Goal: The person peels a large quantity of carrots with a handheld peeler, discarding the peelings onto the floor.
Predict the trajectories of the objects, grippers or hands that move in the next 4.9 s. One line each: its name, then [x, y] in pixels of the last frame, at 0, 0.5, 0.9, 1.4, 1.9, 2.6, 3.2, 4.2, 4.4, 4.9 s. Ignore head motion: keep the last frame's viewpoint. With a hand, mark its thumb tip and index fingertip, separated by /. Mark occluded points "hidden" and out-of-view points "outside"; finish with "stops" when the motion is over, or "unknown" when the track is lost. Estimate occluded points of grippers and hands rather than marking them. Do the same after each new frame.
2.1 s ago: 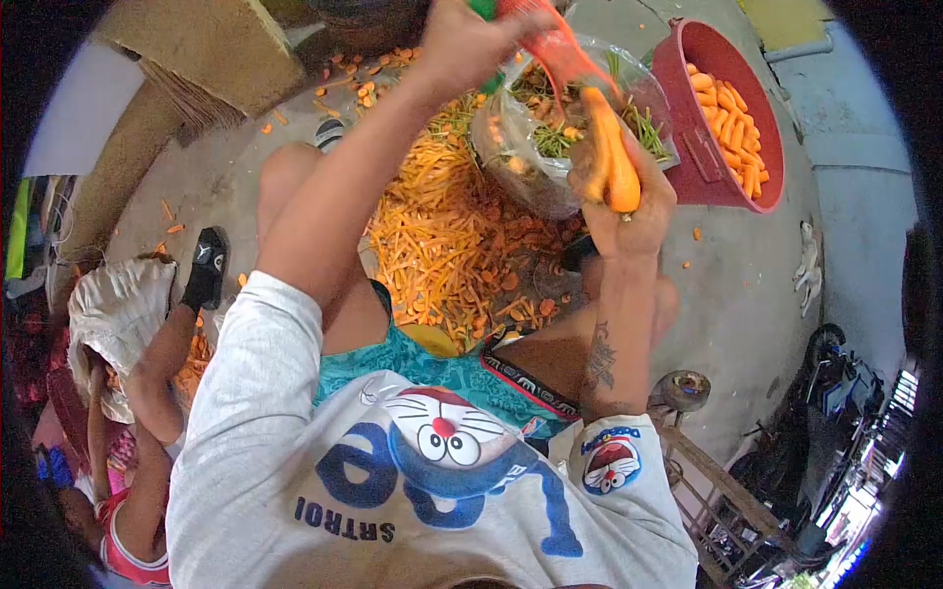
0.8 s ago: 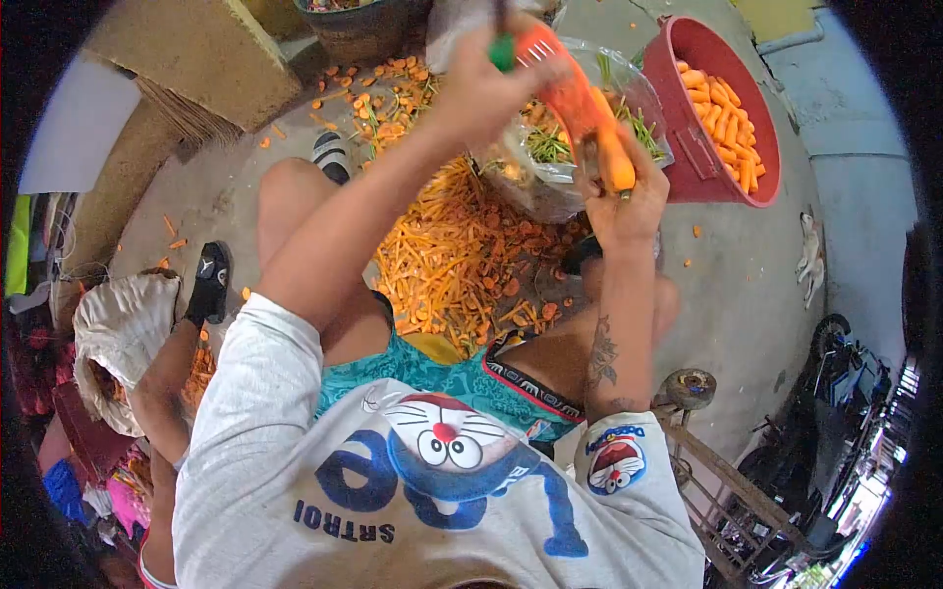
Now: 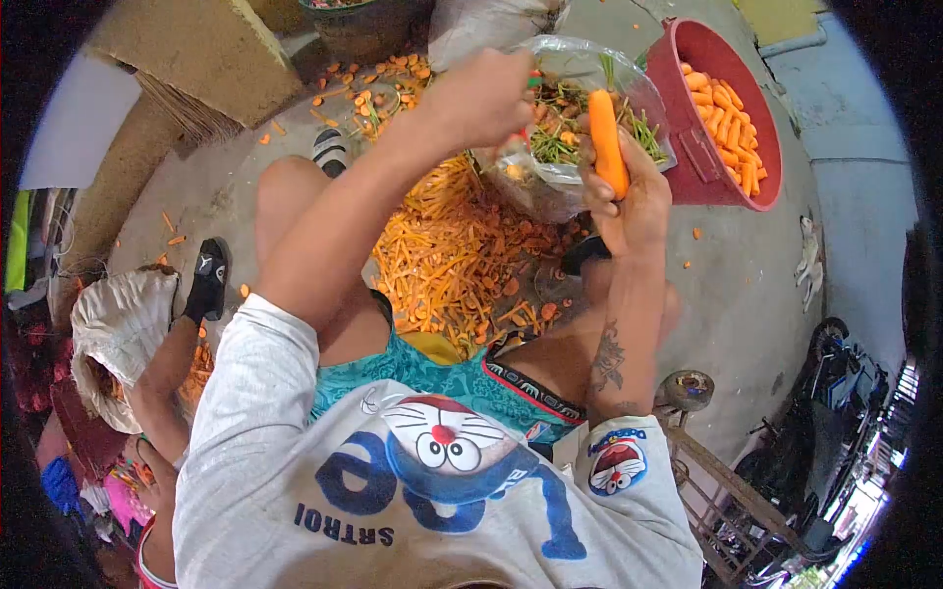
orange-red plastic peeler: [523, 130] [522, 152] [543, 182] [498, 152] [362, 83] [260, 72] [274, 53] [275, 61] [283, 61] [348, 83]
green-handled knife: [533, 82] [547, 95] [572, 113] [537, 83] [363, 18] [239, 57] [264, 48] [286, 64] [299, 55] [367, 50]
medium carrot: [607, 144] [630, 143] [604, 145] hidden hidden hidden hidden hidden hidden [456, 77]
left hand: [522, 96]/[514, 76] [530, 112]/[524, 94] [544, 135]/[545, 113] [518, 103]/[509, 85] [356, 39]/[352, 27] [264, 54]/[261, 51] [277, 48]/[274, 49] [279, 58]/[279, 59] [276, 56]/[276, 55] [337, 75]/[336, 66]
right hand: [629, 136]/[594, 125] [665, 132]/[626, 102] [585, 130]/[587, 150] [575, 133]/[579, 150] [535, 93]/[536, 116] [403, 77]/[410, 76] [398, 39]/[406, 28] [402, 66]/[411, 62] [406, 75]/[416, 75] [470, 66]/[457, 69]

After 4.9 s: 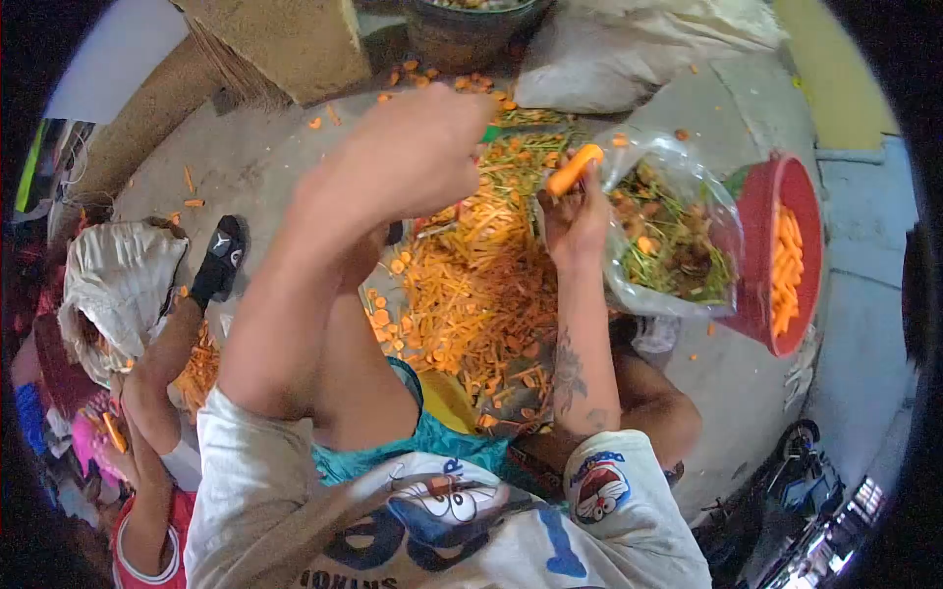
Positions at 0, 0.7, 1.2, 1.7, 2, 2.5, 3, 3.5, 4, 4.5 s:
orange-red plastic peeler: [471, 159] [586, 285] [570, 229] [550, 205] [551, 215] [661, 270] [595, 295] [640, 253] [693, 350] [701, 264]
green-handled knife: [513, 130] [653, 228] [612, 176] [593, 147] [590, 154] [674, 248] [661, 225] [647, 203] [712, 269] [675, 198]
medium carrot: [575, 169] [731, 368] hidden hidden hidden hidden hidden hidden hidden hidden
long tapered carrot: hidden hidden hidden hidden [650, 244] [751, 329] [714, 365] [719, 340] [681, 368] [688, 361]
left hand: [465, 151]/[463, 131] [626, 248]/[613, 222] [587, 197]/[585, 173] [566, 168]/[564, 140] [568, 180]/[566, 149] [651, 267]/[656, 234] [633, 260]/[613, 244] [658, 235]/[641, 205] [719, 330]/[708, 309] [714, 245]/[702, 224]
right hand: [597, 166]/[577, 157] [750, 375]/[725, 345] [709, 250]/[700, 236] [637, 246]/[640, 235] [655, 254]/[661, 238] [741, 321]/[756, 306] [703, 349]/[724, 356] [740, 353]/[745, 314] [717, 341]/[704, 308] [717, 359]/[703, 319]

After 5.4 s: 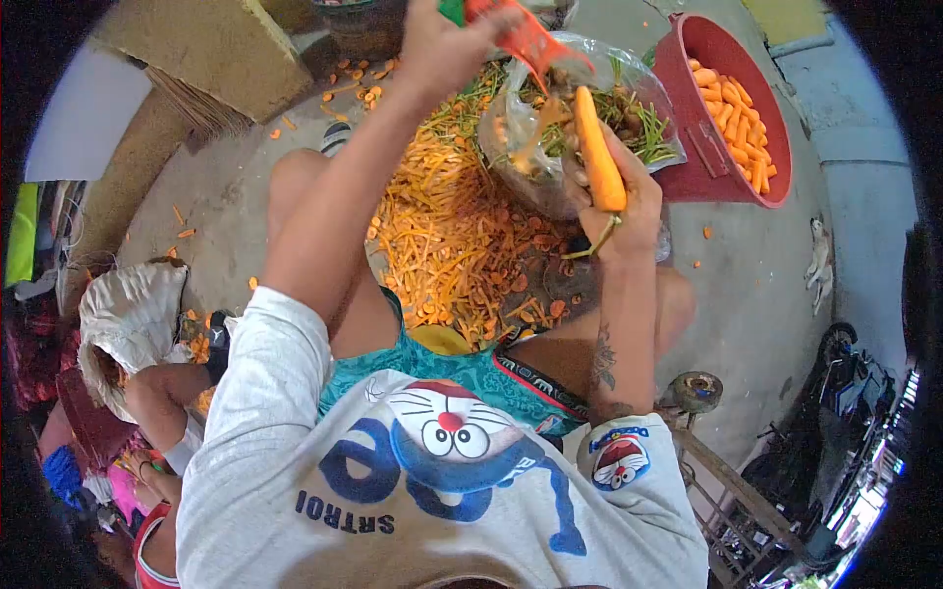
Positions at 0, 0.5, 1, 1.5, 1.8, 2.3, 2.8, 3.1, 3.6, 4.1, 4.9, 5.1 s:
orange-red plastic peeler: [528, 38] [601, 151] [542, 59] [567, 89] [536, 51] [592, 138] [533, 183] [498, 141] [512, 171] [481, 151] [395, 120] [425, 108]
green-handled knife: [452, 10] [555, 84] [469, 23] [497, 36] [463, 18] [537, 63] [561, 119] [516, 84] [515, 83] [515, 83] [373, 75] [405, 32]
long tapered carrot: [598, 152] [616, 194] [603, 164] [612, 168] [605, 155] [617, 188] [590, 148] [629, 141] [595, 131] [663, 117] hidden hidden
left hand: [522, 18]/[506, 6] [588, 102]/[574, 76] [539, 37]/[526, 29] [568, 72]/[553, 58] [527, 30]/[510, 29] [598, 116]/[581, 104] [558, 136]/[554, 115] [504, 107]/[495, 91] [530, 123]/[515, 121] [487, 107]/[481, 98] [391, 96]/[379, 92] [420, 84]/[412, 77]
right hand: [625, 143]/[587, 123] [630, 146]/[600, 127] [629, 147]/[596, 130] [622, 145]/[584, 128] [633, 143]/[593, 120] [636, 139]/[606, 120] [593, 145]/[586, 151] [657, 148]/[649, 129] [607, 138]/[604, 119] [684, 137]/[668, 98] [590, 141]/[578, 129] [587, 133]/[572, 121]

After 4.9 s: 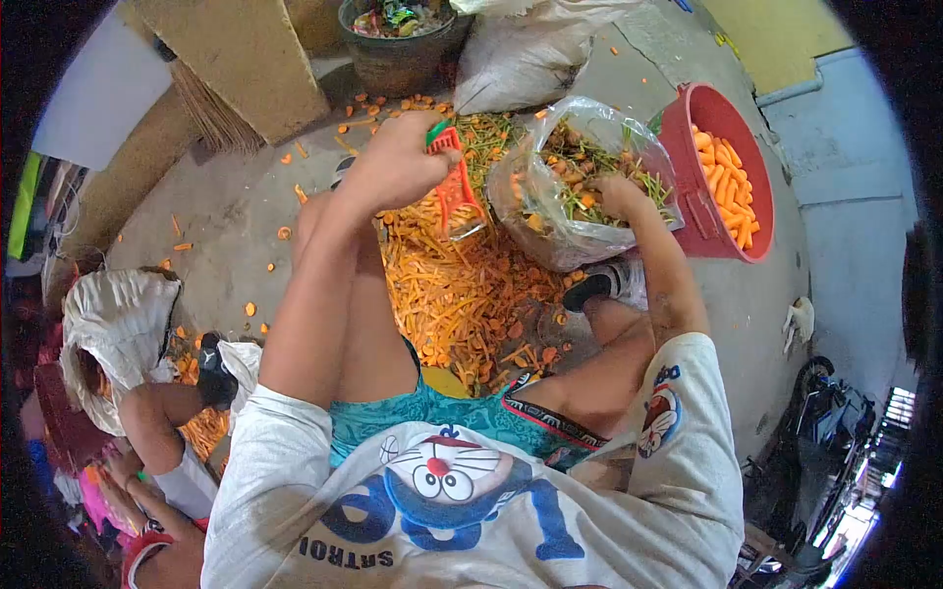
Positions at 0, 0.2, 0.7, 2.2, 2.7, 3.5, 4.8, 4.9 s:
orange-red plastic peeler: [455, 180] [489, 175] [545, 188] [658, 184] [634, 178] [514, 105] [605, 153] [613, 174]
green-handled knife: [439, 131] [480, 98] [612, 125] [625, 169] [575, 131] [491, 61] [564, 90] [581, 109]
left hand: [457, 157]/[441, 148] [490, 152]/[478, 141] [564, 143]/[569, 117] [601, 176]/[585, 172] [602, 164]/[569, 135] [514, 79]/[493, 71] [606, 138]/[592, 129] [617, 158]/[605, 145]
right hand: [598, 204]/[588, 191] [596, 196]/[584, 184] [611, 192]/[606, 174] [621, 179]/[628, 178] [643, 180]/[612, 170] [595, 201]/[589, 189] [654, 208]/[636, 201] [653, 209]/[633, 198]

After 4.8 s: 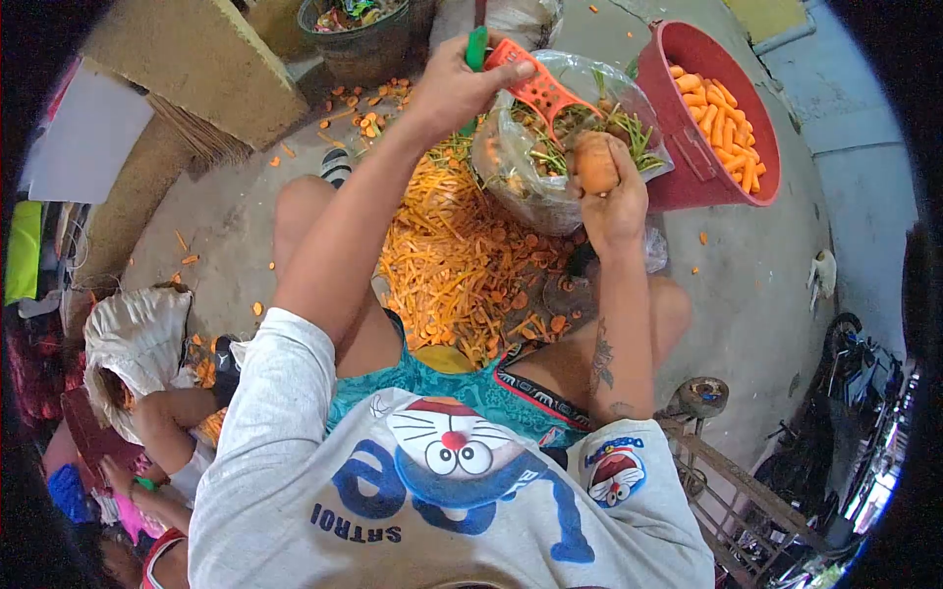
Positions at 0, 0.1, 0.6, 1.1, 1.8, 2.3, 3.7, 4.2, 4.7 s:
orange-red plastic peeler: [539, 88] [554, 109] [574, 143] [505, 68] [518, 84] [555, 126] [502, 70] [546, 123] [512, 88]
green-handled knife: [477, 32] [502, 48] [529, 84] [440, 36] [453, 44] [492, 63] [437, 41] [496, 62] [464, 50]
short stubby carrot: [595, 162] [593, 161] [592, 180] [592, 169] [588, 169] [595, 181] [593, 176] [577, 152] [583, 167]
left hand: [534, 71]/[521, 67] [552, 90]/[541, 81] [567, 102]/[556, 96] [498, 49]/[491, 48] [509, 62]/[497, 58] [550, 101]/[538, 91] [504, 62]/[497, 58] [541, 100]/[533, 97] [509, 71]/[497, 65]

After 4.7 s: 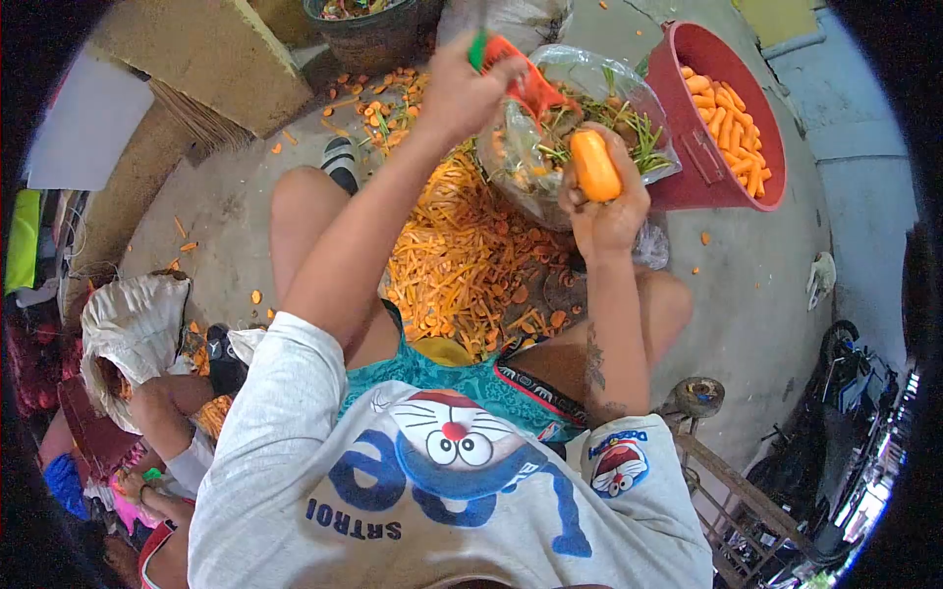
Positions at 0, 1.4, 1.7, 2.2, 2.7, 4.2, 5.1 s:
orange-red plastic peeler: [526, 82] hidden [501, 178] [456, 161] [443, 158] [514, 73] [512, 60]
green-handled knife: [479, 41] [594, 161] [540, 111] [497, 86] [490, 81] [450, 21] [445, 32]
short stubby carrot: [595, 165] [602, 159] [647, 157] hidden hidden hidden hidden
thick carrot: hidden hidden hidden hidden hidden [626, 139] [589, 161]
left hand: [524, 65]/[512, 58] [544, 165]/[543, 145] [514, 138]/[499, 130] [464, 112]/[456, 102] [452, 104]/[445, 94] [512, 58]/[500, 56] [500, 45]/[489, 46]
right hand: [621, 142]/[599, 134] [625, 148]/[601, 138] [670, 148]/[645, 140] [580, 140]/[583, 141] [582, 161]/[593, 163] [655, 134]/[626, 108] [613, 143]/[583, 128]

